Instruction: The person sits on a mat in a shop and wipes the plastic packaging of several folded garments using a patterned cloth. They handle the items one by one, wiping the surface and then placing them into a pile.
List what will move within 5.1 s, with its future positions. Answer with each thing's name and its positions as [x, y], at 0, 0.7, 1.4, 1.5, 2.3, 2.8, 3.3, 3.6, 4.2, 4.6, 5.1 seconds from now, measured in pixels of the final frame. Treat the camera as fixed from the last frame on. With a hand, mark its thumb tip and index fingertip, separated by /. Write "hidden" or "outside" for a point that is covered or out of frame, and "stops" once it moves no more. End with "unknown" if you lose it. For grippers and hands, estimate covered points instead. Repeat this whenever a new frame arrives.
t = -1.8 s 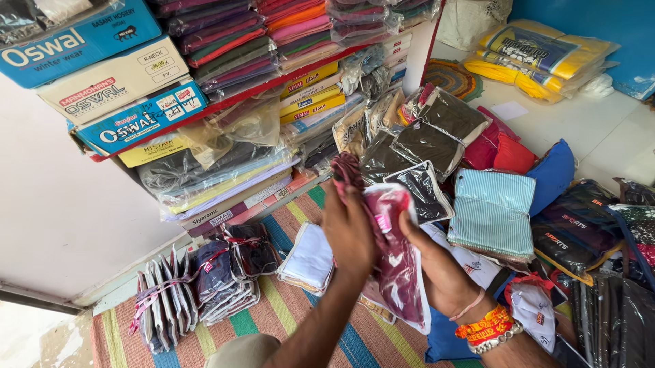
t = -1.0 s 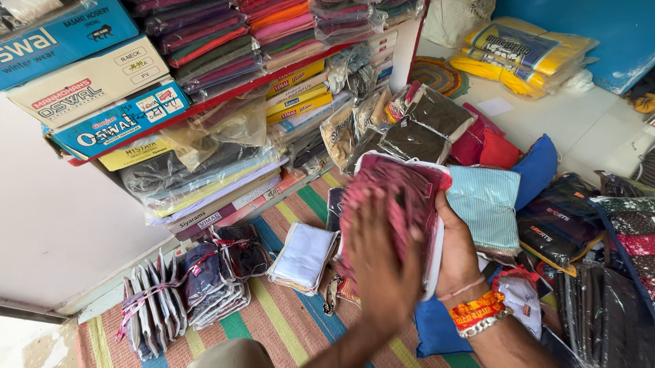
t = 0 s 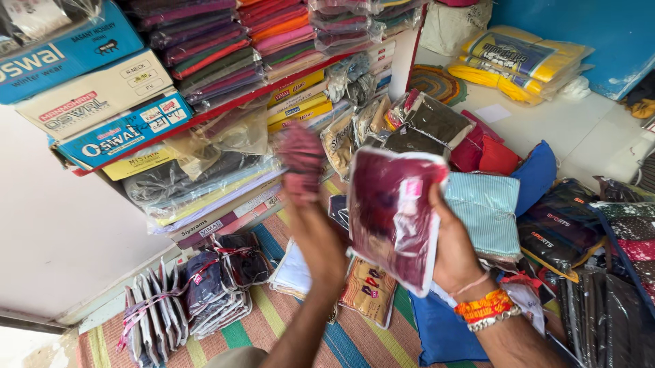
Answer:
pink patterned cloth: [301, 162] [334, 220] [376, 223] [341, 206] [413, 214] [402, 194] [340, 173] [370, 184] [354, 167] [370, 200] [361, 203]
maroon garment in plastic packet: [395, 217] [399, 218] [401, 229] [400, 224] [374, 204] [361, 215] [379, 237] [393, 252] [397, 236] [415, 221] [404, 214]
left hand: [303, 194]/[302, 176] [338, 193]/[359, 191] [360, 203]/[381, 201] [319, 190]/[335, 188] [427, 246]/[417, 206] [421, 230]/[413, 190] [341, 161]/[335, 160] [391, 189]/[382, 167] [356, 185]/[350, 181] [369, 207]/[362, 212] [365, 194]/[347, 193]
right hand: [435, 186]/[395, 183] [449, 183]/[413, 182] [423, 199]/[388, 198] [423, 196]/[388, 195] [428, 203]/[391, 194] [425, 195]/[389, 186] [402, 216]/[386, 205] [408, 207]/[381, 197] [429, 196]/[394, 193] [447, 182]/[406, 183] [443, 176]/[408, 173]

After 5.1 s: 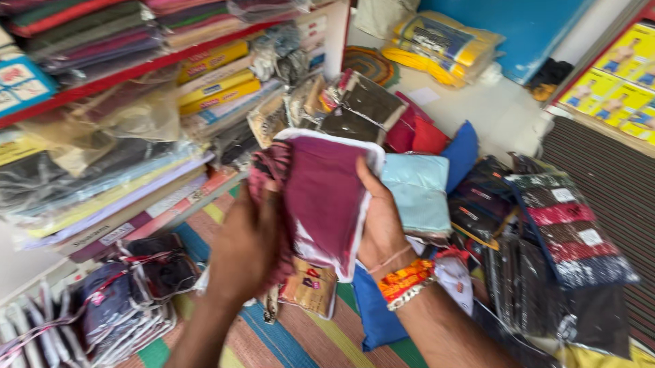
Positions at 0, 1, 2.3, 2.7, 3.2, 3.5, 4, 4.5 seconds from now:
pink patterned cloth: [272, 194] [224, 189] [269, 174] [264, 172] [271, 182] [288, 201] [310, 276] [310, 276]
maroon garment in plastic packet: [322, 202] [301, 191] [320, 210] [309, 233] [333, 210] [376, 174] [359, 204] [273, 209]
left hand: [273, 183]/[256, 183] [177, 181]/[207, 162] [274, 196]/[246, 161] [261, 169]/[272, 184] [272, 191]/[275, 187] [308, 220]/[291, 220] [327, 255]/[328, 181] [224, 180]/[254, 192]
right hand: [360, 156]/[324, 156] [333, 187]/[307, 180] [335, 172]/[291, 173] [321, 201]/[290, 211] [355, 181]/[324, 187] [415, 149]/[387, 147] [389, 172]/[376, 169] [388, 161]/[361, 163]

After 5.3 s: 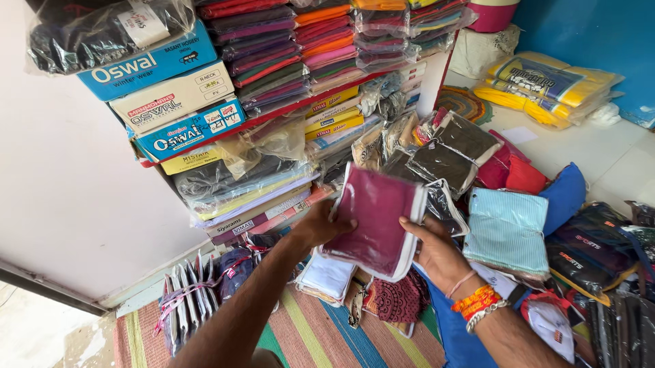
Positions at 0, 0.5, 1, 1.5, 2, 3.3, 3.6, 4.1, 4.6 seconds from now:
pink patterned cloth: [396, 298] [396, 298] [396, 298] [396, 298] [396, 298] [428, 289] [435, 277] [431, 277] [458, 296]
maroon garment in plastic packet: [374, 220] [337, 247] [338, 257] [337, 259] [336, 259] [332, 266] stops
beige garment in plastic packet: hidden hidden hidden hidden hidden [397, 275] [398, 253] [437, 207] [476, 232]
left hand: [356, 225]/[348, 213] [322, 252]/[318, 236] [321, 259]/[319, 244] [321, 263]/[317, 243] [344, 271]/[342, 251] [385, 279]/[397, 283] [381, 250]/[387, 247] [386, 200]/[395, 202] [409, 207]/[418, 214]
right hand: [405, 222]/[398, 217] [358, 250]/[359, 249] [350, 276]/[364, 258] [351, 283]/[361, 253] [354, 282]/[367, 266] [435, 296]/[439, 289] [448, 276]/[448, 263] [488, 220]/[435, 230] [494, 227]/[470, 214]

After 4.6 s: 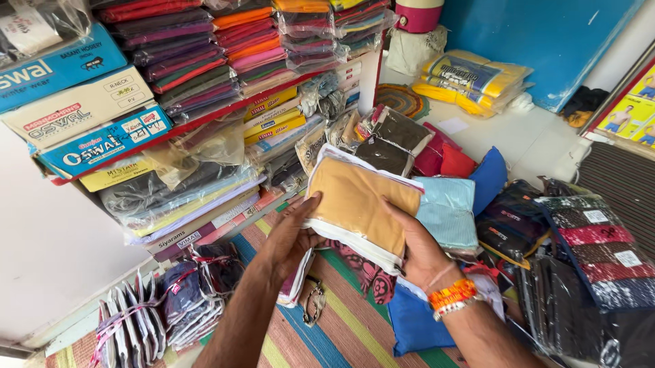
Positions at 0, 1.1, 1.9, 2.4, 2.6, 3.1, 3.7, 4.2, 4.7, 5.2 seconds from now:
pink patterned cloth: [368, 272] [293, 200] [332, 200] [326, 189] [363, 211] [332, 216] [337, 213] [346, 216] [328, 211] [336, 212]
beige garment in plastic packet: [362, 208] [393, 202] [360, 232] [359, 232] [345, 209] [333, 234] [320, 226] [379, 242] [366, 246] [364, 235]
left hand: [315, 194]/[329, 201] [277, 185]/[273, 191] [336, 193]/[325, 171] [340, 196]/[323, 174] [370, 229]/[341, 195] [345, 198]/[339, 180] [351, 206]/[343, 184] [364, 222]/[357, 188] [350, 205]/[344, 179] [352, 209]/[332, 186]
right hand: [386, 203]/[371, 196] [409, 199]/[396, 194] [374, 221]/[356, 213] [378, 216]/[355, 220] [379, 219]/[354, 210] [371, 216]/[348, 210] [370, 209]/[349, 197] [395, 196]/[363, 189] [362, 202]/[329, 197] [363, 202]/[335, 198]

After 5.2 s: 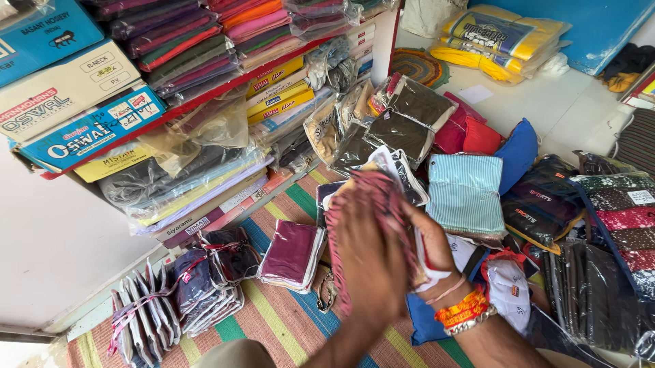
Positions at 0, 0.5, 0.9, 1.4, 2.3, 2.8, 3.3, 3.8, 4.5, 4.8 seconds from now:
pink patterned cloth: [368, 220] [332, 237] [345, 215] [324, 194] [349, 235] [358, 243] [301, 198] [348, 196] [371, 218] [341, 194]
beige garment in plastic packet: [399, 240] [380, 232] [386, 238] [379, 238] [391, 236] [367, 208] [376, 225] [379, 256] [388, 253] [382, 249]
left hand: [388, 214]/[359, 181] [312, 196]/[320, 198] [317, 181]/[323, 183] [301, 180]/[312, 167] [331, 194]/[371, 198] [332, 207]/[357, 197] [283, 178]/[331, 173] [359, 179]/[339, 161] [386, 213]/[369, 179] [332, 187]/[318, 172]
right hand: [397, 200]/[361, 194] [400, 197]/[366, 202] [391, 200]/[370, 191] [380, 212]/[371, 196] [395, 190]/[411, 180] [353, 213]/[368, 175] [411, 194]/[370, 193] [395, 204]/[354, 198] [408, 199]/[367, 191] [402, 197]/[343, 202]

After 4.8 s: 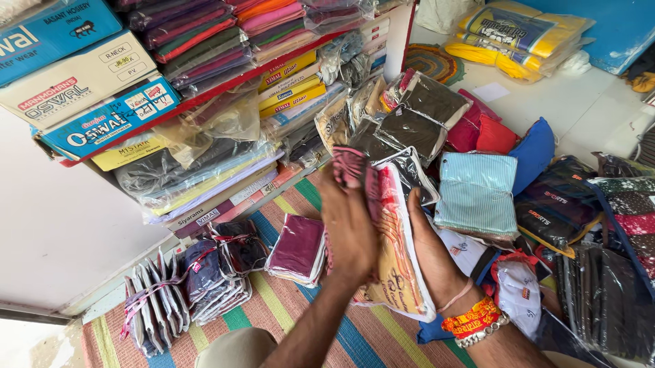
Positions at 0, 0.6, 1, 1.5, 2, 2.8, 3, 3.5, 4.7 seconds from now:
pink patterned cloth: [355, 189] [376, 214] [369, 212] [389, 226] [363, 204] [359, 184] [364, 200] [354, 251] [356, 257]
beige garment in plastic packet: [395, 245] [402, 249] [411, 233] [406, 221] [398, 264] [386, 260] [388, 258] [390, 230] [420, 197]
left hand: [347, 181]/[333, 166] [400, 206]/[382, 176] [369, 208]/[361, 189] [417, 235]/[417, 201] [367, 194]/[371, 176] [362, 185]/[356, 200] [362, 182]/[358, 200] [319, 186]/[336, 194] [322, 194]/[336, 198]
right hand: [417, 194]/[357, 196] [419, 201]/[394, 188] [441, 206]/[409, 201] [444, 200]/[415, 190] [387, 219]/[364, 210] [388, 208]/[370, 190] [391, 209]/[380, 176] [429, 185]/[407, 156] [461, 177]/[441, 164]

